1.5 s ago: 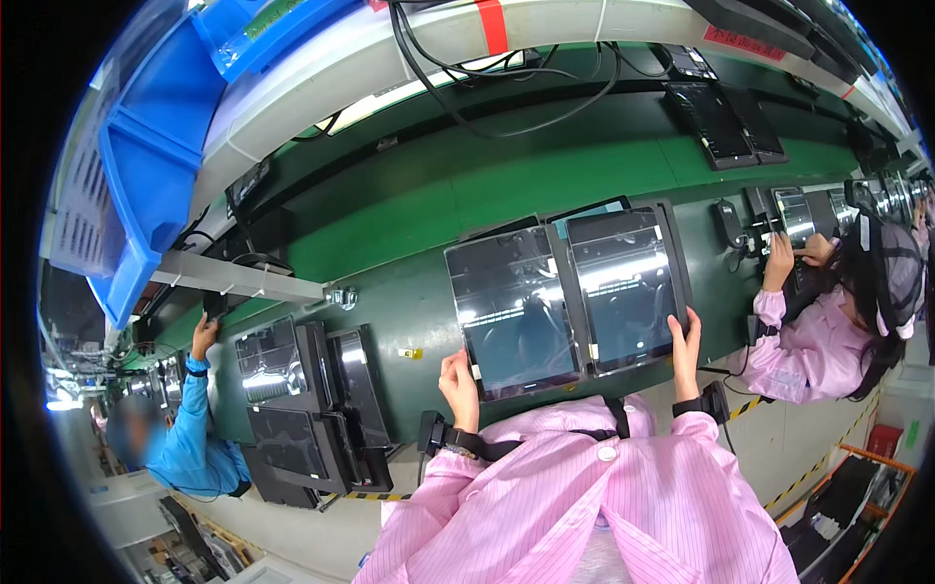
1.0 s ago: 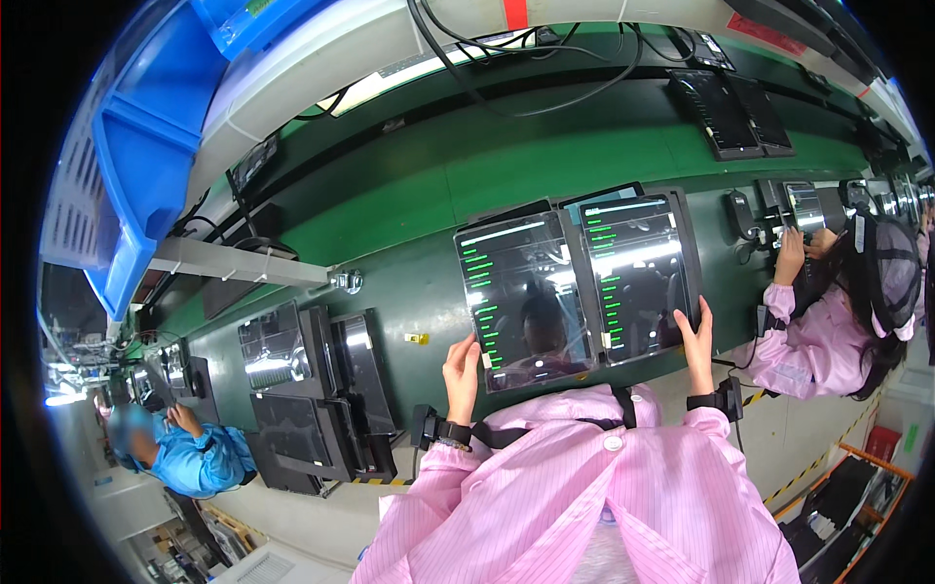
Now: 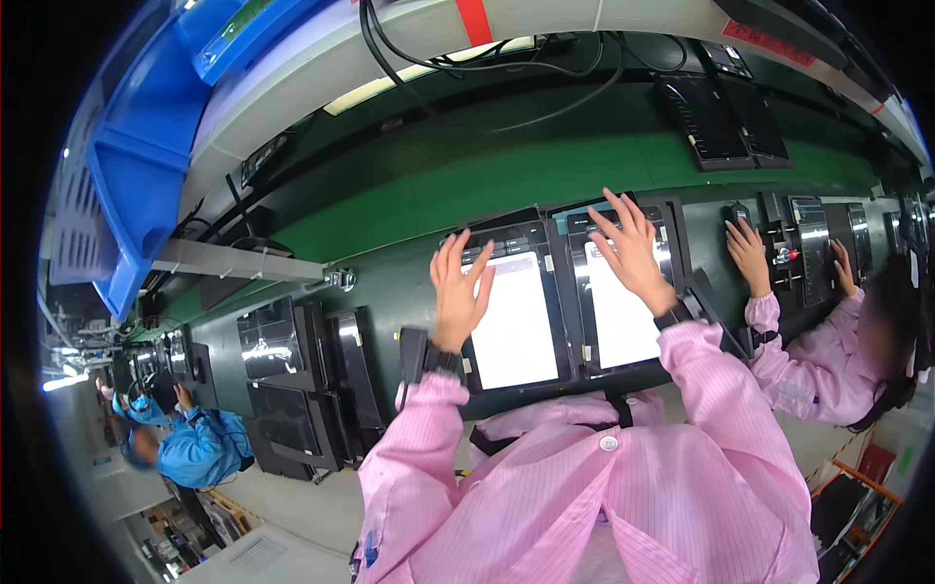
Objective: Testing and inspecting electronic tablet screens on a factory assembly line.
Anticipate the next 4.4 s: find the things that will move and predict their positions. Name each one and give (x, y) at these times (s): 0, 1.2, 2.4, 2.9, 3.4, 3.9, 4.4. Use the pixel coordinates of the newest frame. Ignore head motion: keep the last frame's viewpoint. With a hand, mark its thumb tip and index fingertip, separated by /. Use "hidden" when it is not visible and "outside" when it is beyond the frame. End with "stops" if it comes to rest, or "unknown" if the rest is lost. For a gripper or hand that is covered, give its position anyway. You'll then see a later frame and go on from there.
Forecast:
left hand: (490, 270)/(494, 249) (531, 387)/(542, 368) (515, 336)/(521, 318) (527, 334)/(532, 314) (620, 316)/(628, 284) (641, 305)/(654, 273) (576, 328)/(586, 296)
right hand: (598, 242)/(594, 220) (669, 347)/(679, 325) (639, 314)/(639, 299) (662, 318)/(664, 305) (680, 371)/(675, 371) (652, 406)/(646, 412) (567, 387)/(561, 387)

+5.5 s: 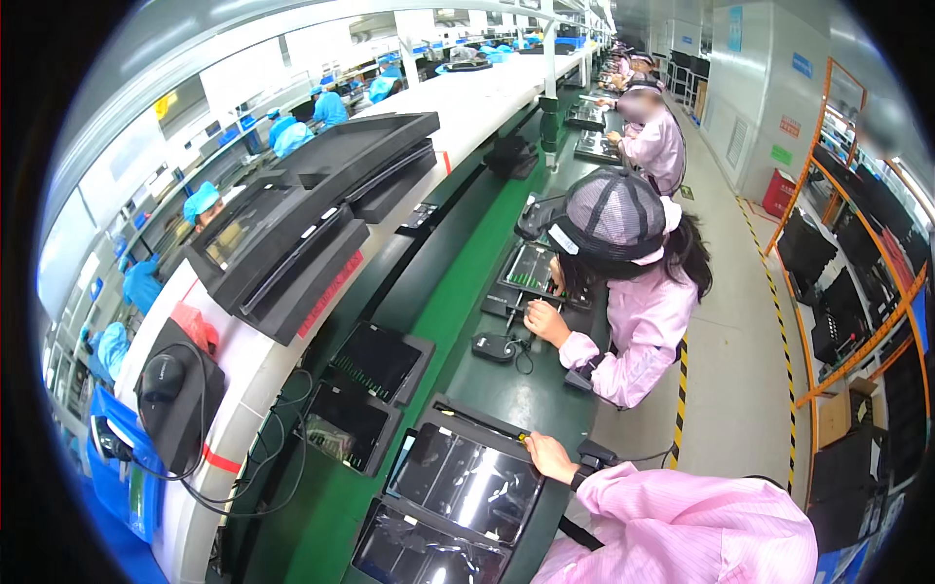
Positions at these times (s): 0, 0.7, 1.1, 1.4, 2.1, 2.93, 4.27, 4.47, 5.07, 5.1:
black foam tray with two tablets: (446, 518) (424, 360) (425, 294) (380, 423) stops
black foam tray with two tablets: (361, 394) (361, 394) (361, 394) (361, 394) (361, 394) (361, 394) (394, 536) (429, 541) stops
small yellow test plug: (523, 438) (536, 301) (519, 362) (507, 384) (452, 479) (405, 393) (469, 435) (505, 446) (506, 583) (503, 580)
left hand: (431, 581)/outside (398, 468)/(390, 473) (393, 351)/(381, 370) (402, 349)/(391, 356) outside outside outside outside (341, 549)/(354, 548) (342, 549)/(355, 549)
right hand: (526, 440)/(532, 445) (541, 303)/(535, 312) (527, 355)/(522, 365) (514, 389)/(512, 401) (457, 473)/(467, 486) (411, 389)/(414, 404) (470, 427)/(478, 441) (507, 441)/(512, 451) (515, 577)/(514, 582) (512, 577)/(510, 582)

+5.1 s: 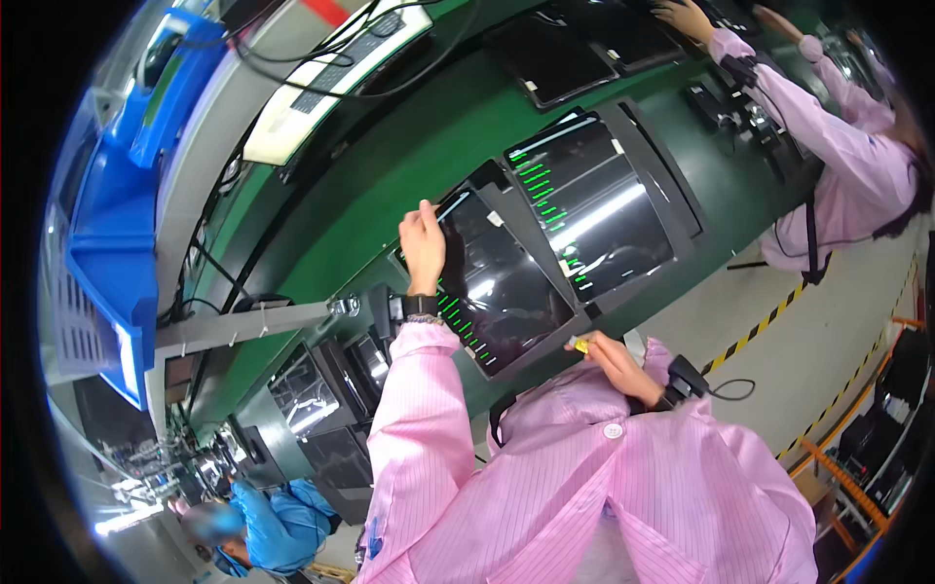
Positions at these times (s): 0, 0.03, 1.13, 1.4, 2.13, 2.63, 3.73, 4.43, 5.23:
small yellow test plug: (580, 346) (579, 341) (578, 343) (577, 340) (665, 313) (658, 284) (659, 262) (659, 263) hidden
left hand: (424, 204)/(437, 211) (425, 205)/(438, 213) (416, 224)/(427, 231) (440, 235)/(437, 231) (580, 347)/(574, 322) (570, 342)/(568, 325) (580, 340)/(579, 319) (660, 269)/(658, 242) (661, 262)/(661, 233)
right hand: (596, 347)/(586, 351) (592, 344)/(583, 348) (588, 352)/(584, 357) (586, 343)/(581, 349) (674, 298)/(675, 300) (667, 285)/(677, 293) (667, 265)/(673, 277) (676, 262)/(683, 261) (683, 215)/(688, 205)

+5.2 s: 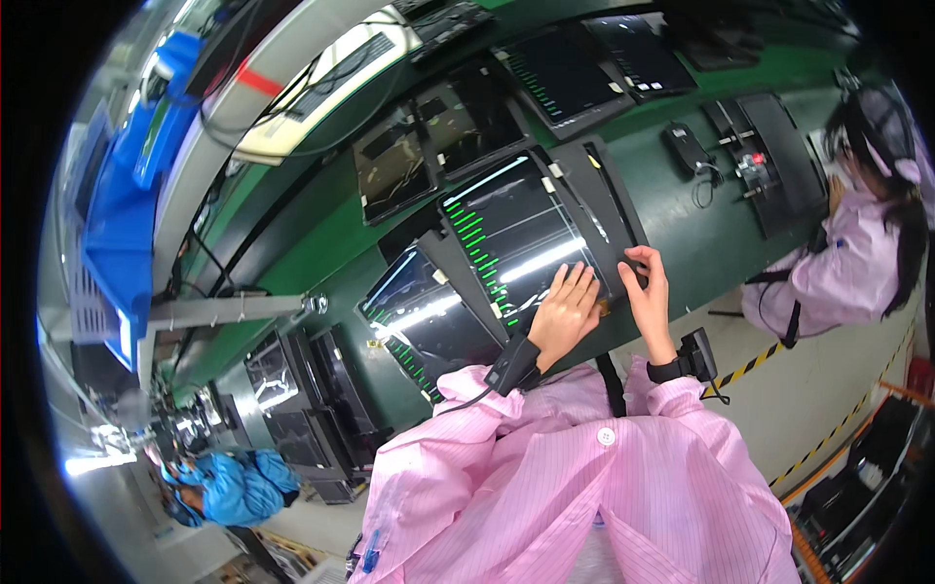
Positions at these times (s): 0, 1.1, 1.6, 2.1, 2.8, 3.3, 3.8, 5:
black foam tray with two tablets: (475, 280) (475, 280) (482, 292) (502, 280) (500, 296) stops
left hand: (593, 310)/(596, 282) (431, 411)/(420, 389) (402, 369)/(405, 353) (376, 346)/(395, 332) (365, 294)/(372, 276) (411, 362)/(391, 340) (424, 366)/(400, 341) (391, 249)/(398, 256)
right hand: (623, 266)/(632, 255) (539, 316)/(525, 294) (519, 315)/(523, 311) (617, 216)/(617, 206) (563, 211)/(556, 190) (543, 387)/(543, 384) (526, 373)/(524, 373) (515, 380)/(512, 354)

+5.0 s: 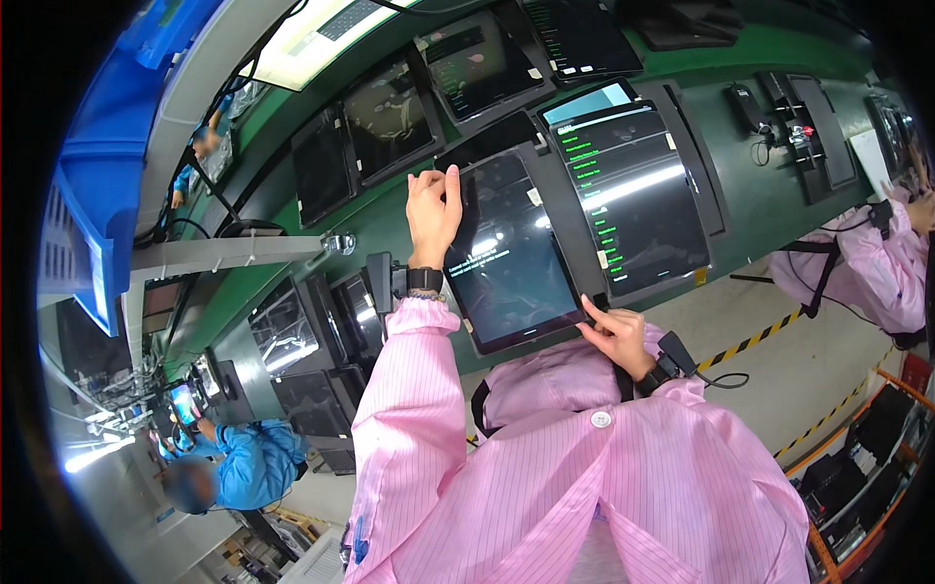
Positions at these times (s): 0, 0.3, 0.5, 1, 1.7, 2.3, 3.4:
black foam tray with two tablets: (526, 51) (526, 51) (526, 51) (526, 51) (526, 51) (468, 87) (280, 441)
left hand: (454, 170)/(455, 183) (452, 169)/(454, 183) (455, 171)/(458, 184) (464, 320)/(434, 285) (358, 194)/(362, 185) (375, 149)/(393, 161) (395, 512)/(403, 480)
right hand: (583, 326)/(585, 296) (582, 325)/(583, 296) (585, 325)/(585, 299) (621, 330)/(624, 297) (677, 86)/(665, 87) (558, 58)/(561, 49) (343, 237)/(385, 241)

